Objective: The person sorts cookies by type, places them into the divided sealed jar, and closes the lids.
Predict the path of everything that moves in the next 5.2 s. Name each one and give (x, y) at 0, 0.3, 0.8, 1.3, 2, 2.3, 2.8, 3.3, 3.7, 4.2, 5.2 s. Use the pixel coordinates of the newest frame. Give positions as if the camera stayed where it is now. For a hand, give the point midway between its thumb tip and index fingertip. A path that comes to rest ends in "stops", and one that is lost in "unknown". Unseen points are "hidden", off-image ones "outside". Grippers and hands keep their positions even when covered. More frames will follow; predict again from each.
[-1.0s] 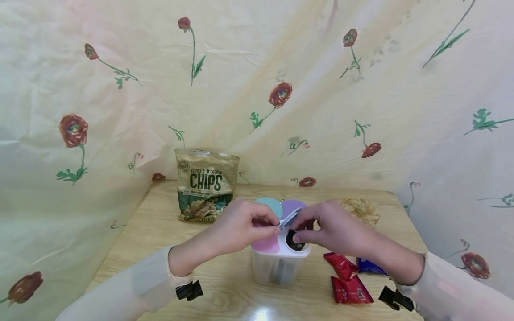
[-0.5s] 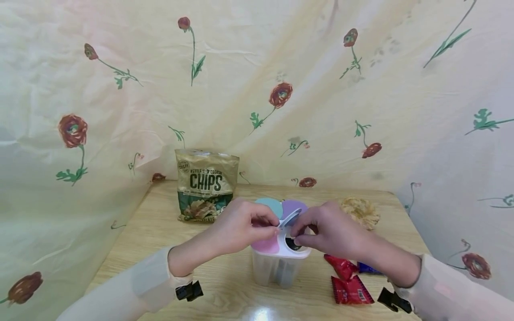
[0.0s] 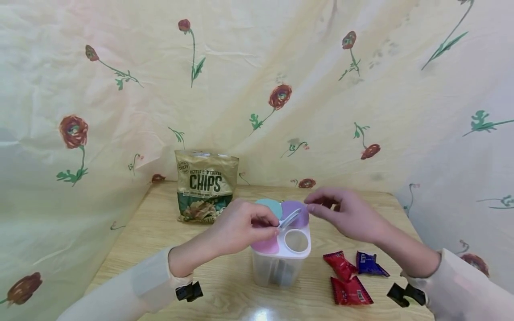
left hand: (287, 231) (287, 232) (278, 215) (268, 211) (270, 215) (269, 214) (270, 214) (269, 214) (270, 213) (247, 218) (248, 234)
right hand: (313, 210) (311, 209) (310, 215) (317, 226) (315, 243) (312, 242) (304, 245) (303, 247) (308, 241) (328, 206) (322, 217)

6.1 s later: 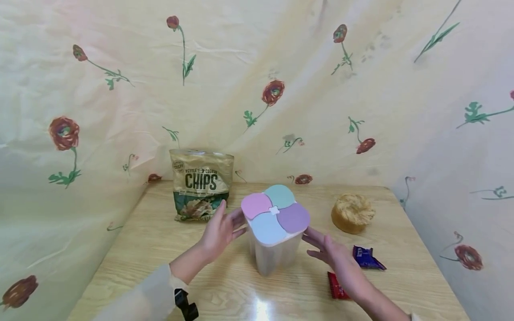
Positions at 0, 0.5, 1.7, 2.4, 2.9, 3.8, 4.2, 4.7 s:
left hand: (246, 202) (251, 203) (254, 216) (264, 201) (277, 212) stops
right hand: (322, 229) (324, 239) (322, 222) (323, 214) (304, 234) (302, 241) stops

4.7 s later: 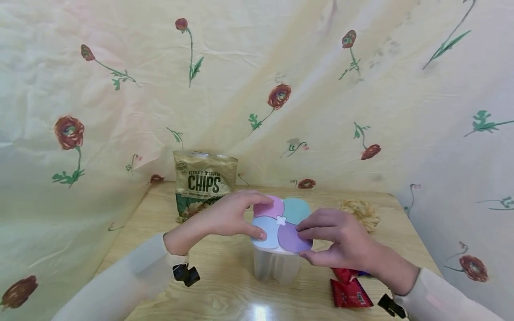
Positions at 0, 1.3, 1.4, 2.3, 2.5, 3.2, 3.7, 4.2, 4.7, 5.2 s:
red cookie packet: (343, 273) (343, 273) (343, 273) (343, 273) (343, 273) (343, 273) (343, 273) (343, 269) (342, 270) (344, 253)
left hand: (278, 219) (292, 220) (293, 225) (290, 230) stops
right hand: (308, 245) (310, 215) (311, 215) (322, 214) (332, 216) (341, 245) (346, 254) (346, 256) (347, 256) (351, 245)

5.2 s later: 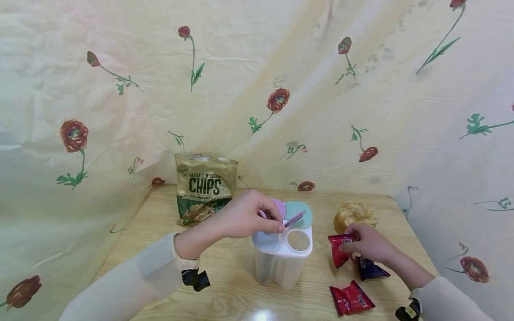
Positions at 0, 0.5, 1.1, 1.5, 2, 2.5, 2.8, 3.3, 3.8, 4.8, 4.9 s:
red cookie packet: (341, 248) (341, 221) (319, 224) (310, 228) (304, 233) (301, 234) (300, 234) (301, 234) (301, 236) (297, 246) (298, 248)
right hand: (350, 245) (351, 218) (337, 223) (327, 230) (317, 235) (315, 239) (309, 239) (303, 236) (307, 234) (310, 243) (314, 244)

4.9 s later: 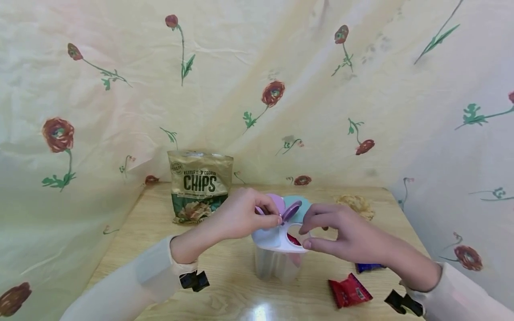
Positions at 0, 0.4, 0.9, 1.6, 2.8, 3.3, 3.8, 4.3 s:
blue cookie packet: (369, 267) (369, 267) (369, 267) (369, 267) (367, 263) (357, 259) (357, 257) (355, 255)
right hand: (312, 242) (331, 239) (377, 238) (383, 250) (379, 258) (378, 254) (372, 250) (365, 249)

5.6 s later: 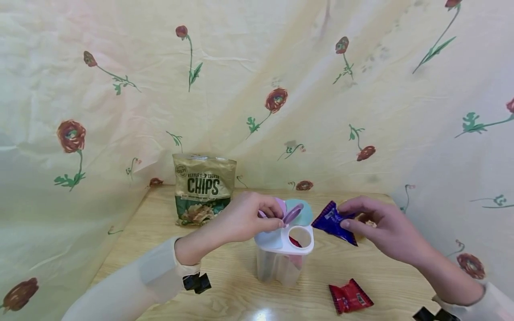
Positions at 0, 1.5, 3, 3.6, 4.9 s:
blue cookie packet: (335, 223) (306, 232) (299, 236) stops
right hand: (350, 219) (320, 223) (309, 249) (343, 244) (362, 280)

